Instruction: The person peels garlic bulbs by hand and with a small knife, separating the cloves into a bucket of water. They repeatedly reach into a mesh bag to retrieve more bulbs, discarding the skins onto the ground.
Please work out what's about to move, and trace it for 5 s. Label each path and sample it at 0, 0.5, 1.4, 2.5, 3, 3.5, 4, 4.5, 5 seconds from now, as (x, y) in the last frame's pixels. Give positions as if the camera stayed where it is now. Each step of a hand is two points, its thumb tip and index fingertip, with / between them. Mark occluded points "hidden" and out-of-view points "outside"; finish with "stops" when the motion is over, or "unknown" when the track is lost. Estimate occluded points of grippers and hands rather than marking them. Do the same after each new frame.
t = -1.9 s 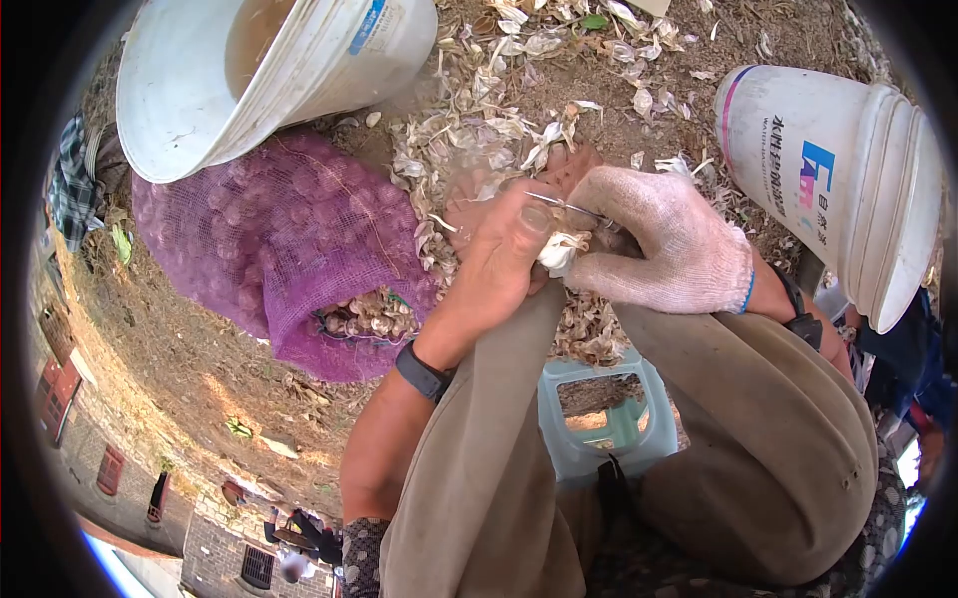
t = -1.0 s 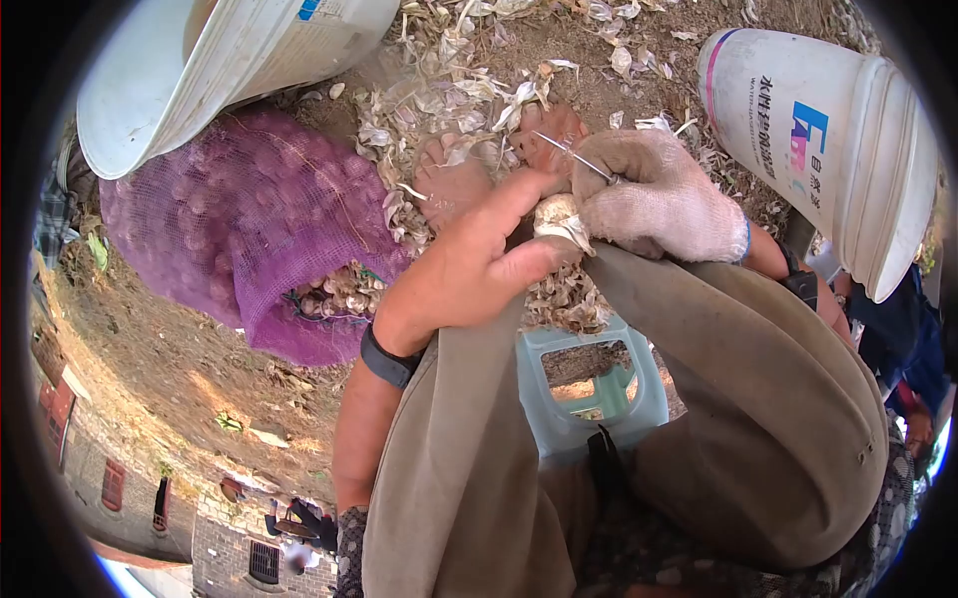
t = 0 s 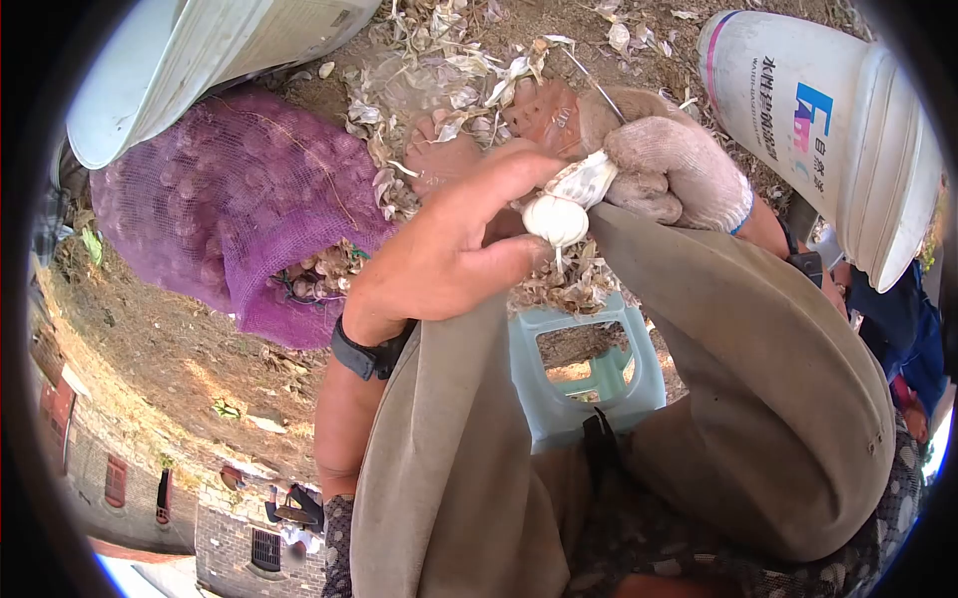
small knife: (611, 106) (618, 104) (609, 138) outside (660, 0) (558, 84) (535, 70) (547, 84) (545, 26)
garlic bulb: (557, 218) (535, 145) (553, 177) (527, 204) (444, 147) (513, 114) (522, 97) (528, 134) (484, 127)
left hand: (536, 255)/(572, 185) (549, 183)/(522, 102) (561, 236)/(529, 161) (533, 227)/(507, 181) (466, 184)/(420, 112) (459, 128)/(475, 56) (486, 79)/(515, 88) (491, 101)/(528, 95) (439, 87)/(477, 67)
right hand: (610, 145)/(576, 148) (577, 197)/(575, 105) (573, 230)/(559, 138) outside (619, 28)/(594, 22) (518, 185)/(530, 64) (525, 138)/(533, 65) (544, 142)/(533, 104) (530, 87)/(507, 76)

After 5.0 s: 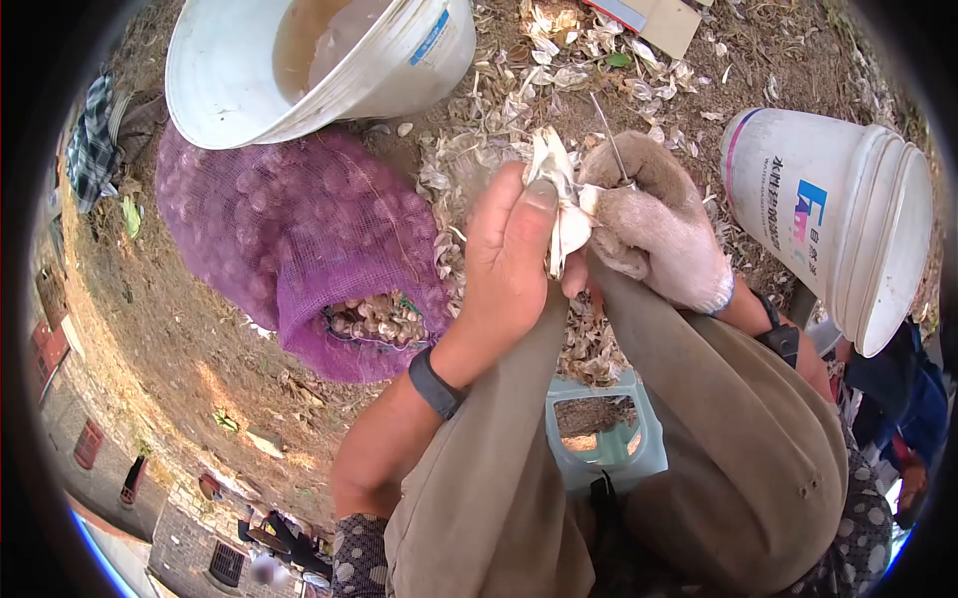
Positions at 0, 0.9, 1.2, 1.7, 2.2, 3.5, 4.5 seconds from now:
small knife: (617, 157) outside outside (565, 201) (607, 196) (678, 119) hidden
garlic bulb: (566, 224) (534, 237) (539, 240) (523, 210) (564, 207) (499, 217) (475, 216)
garlic clove: (590, 199) (563, 34) (243, 18) hidden hidden hidden hidden
left hand: (540, 189)/(563, 176) (536, 242)/(519, 227) (544, 237)/(538, 224) (508, 198)/(527, 198) (543, 197)/(546, 190) (535, 207)/(520, 183) (492, 214)/(497, 195)
right hand: (602, 202)/(586, 189) (565, 3)/(537, 0) outside (547, 249)/(555, 190) (576, 238)/(592, 185) (674, 167)/(645, 160) (934, 355)/(870, 314)

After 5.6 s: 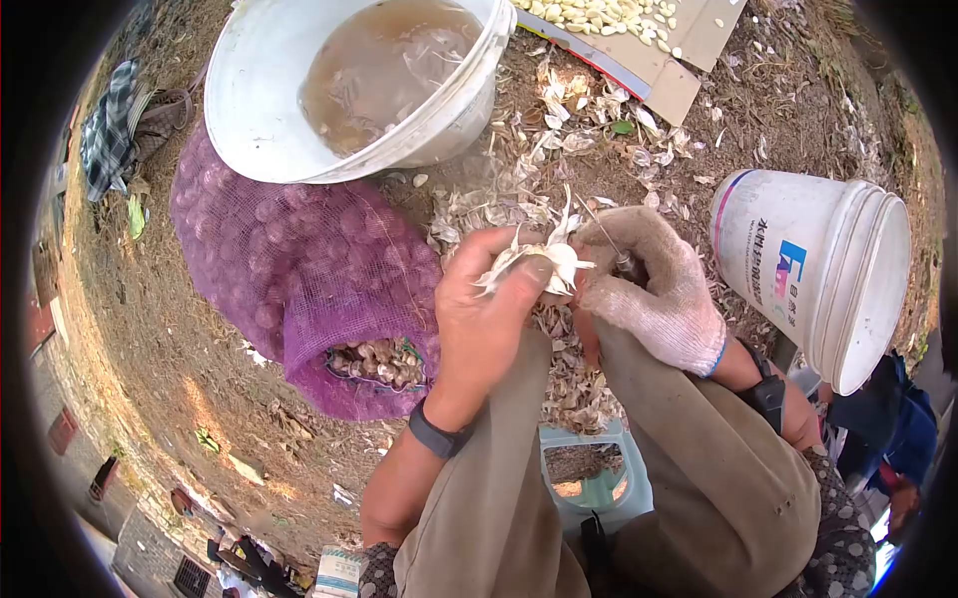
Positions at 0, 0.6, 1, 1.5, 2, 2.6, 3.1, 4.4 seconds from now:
small knife: (615, 251) (629, 256) (640, 248) (640, 232) (680, 231) (683, 231) (683, 246) (616, 257)
garlic bulb: (554, 266) (591, 277) (599, 278) (596, 260) (606, 472) (588, 339) (577, 284) (592, 279)
left hand: (544, 260)/(533, 236) (572, 252)/(573, 261) (534, 242)/(542, 229) (593, 293)/(593, 248) (608, 442)/(619, 405) (720, 533)/(725, 529) (587, 296)/(587, 266) (601, 294)/(599, 270)
right hand: (588, 292)/(594, 235) (595, 291)/(600, 247) (614, 286)/(610, 251) (618, 262)/(623, 242) (667, 257)/(662, 244) (669, 259)/(662, 251) (671, 279)/(663, 262) (620, 284)/(609, 264)

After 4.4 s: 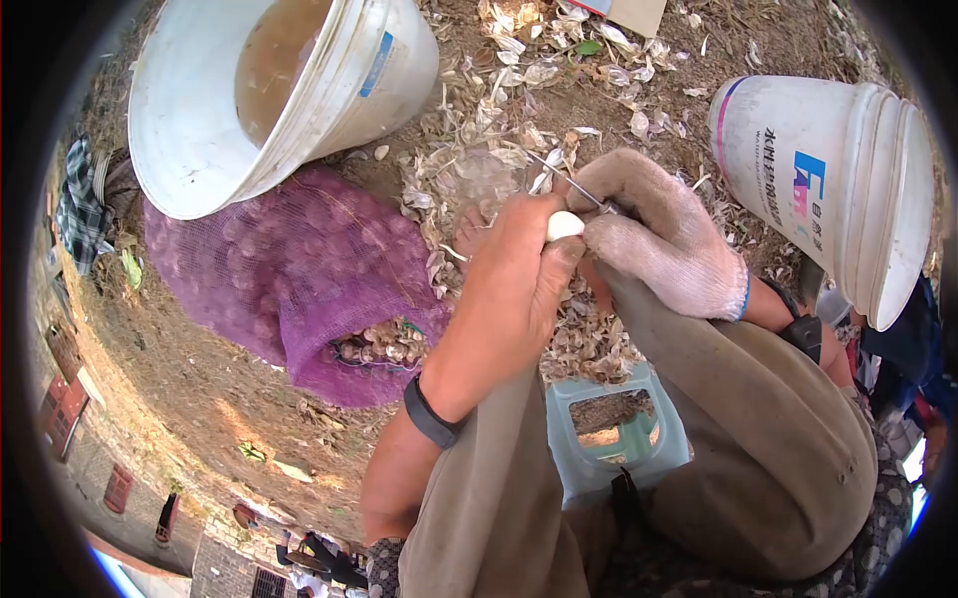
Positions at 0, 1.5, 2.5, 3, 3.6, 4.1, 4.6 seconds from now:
small knife: (587, 196) (599, 173) (931, 395) hidden outside outside outside
garlic bulb: (563, 227) (543, 260) (530, 340) outside outside outside outside
left hand: (576, 244)/(571, 214) (525, 188)/(547, 232) (534, 332)/(538, 299) unknown
right hand: (596, 229)/(580, 205) (596, 207)/(571, 193) unknown

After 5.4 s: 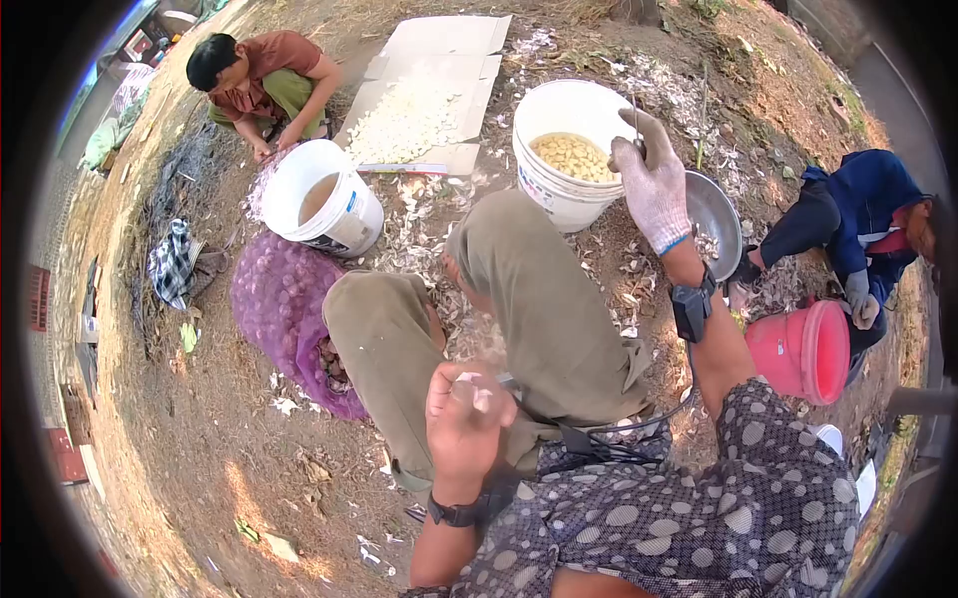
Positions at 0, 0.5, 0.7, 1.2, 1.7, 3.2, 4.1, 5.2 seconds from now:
small knife: (636, 120) (546, 336) (524, 353) (503, 379) (513, 359) (536, 331) (521, 357) (560, 350)
garlic bulb: (479, 392) (504, 350) (497, 357) (487, 379) (491, 371) (469, 362) hidden (520, 357)
left hand: (456, 384)/(473, 376) (478, 344)/(493, 353) (474, 342)/(487, 351) (467, 361)/(475, 377) (463, 359)/(465, 358) (472, 367)/(465, 338) (484, 349)/(487, 358) (528, 352)/(522, 338)
right hand: (622, 145)/(624, 123) (528, 365)/(520, 329) (510, 375)/(503, 346) (492, 391)/(490, 365) (497, 379)/(497, 355) (527, 352)/(521, 349) (513, 365)/(510, 347) (541, 365)/(537, 343)

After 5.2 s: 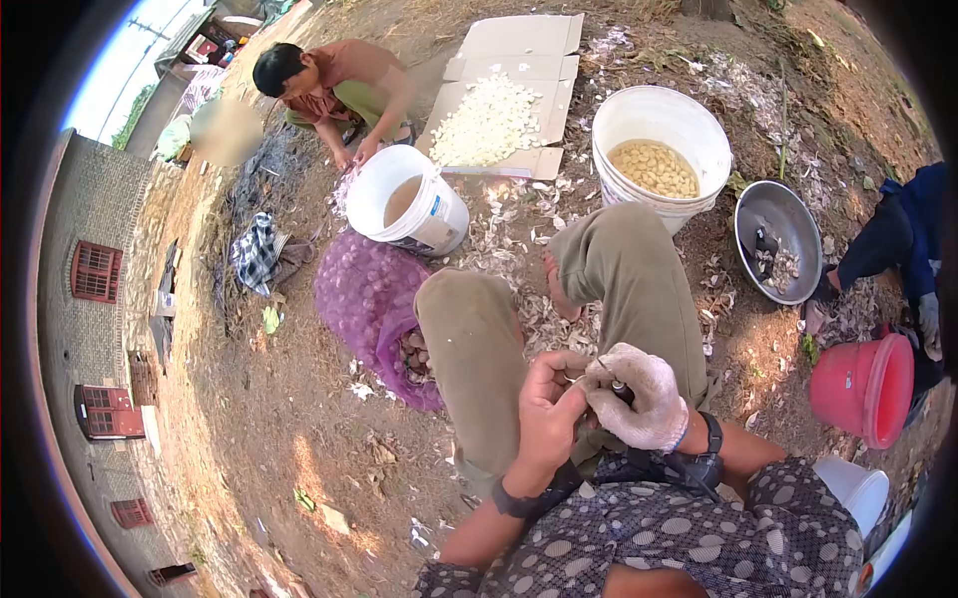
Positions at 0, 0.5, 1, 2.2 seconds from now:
small knife: (614, 381) (600, 396) (575, 401) (569, 399)
garlic bulb: (576, 383) (571, 401) (553, 398) (557, 407)
left hand: (586, 378)/(583, 363) (557, 387)/(558, 387) (538, 381)/(543, 388) (546, 386)/(547, 400)
right hand: (595, 393)/(593, 373) (585, 415)/(578, 388) (558, 409)/(560, 392) (573, 409)/(563, 397)

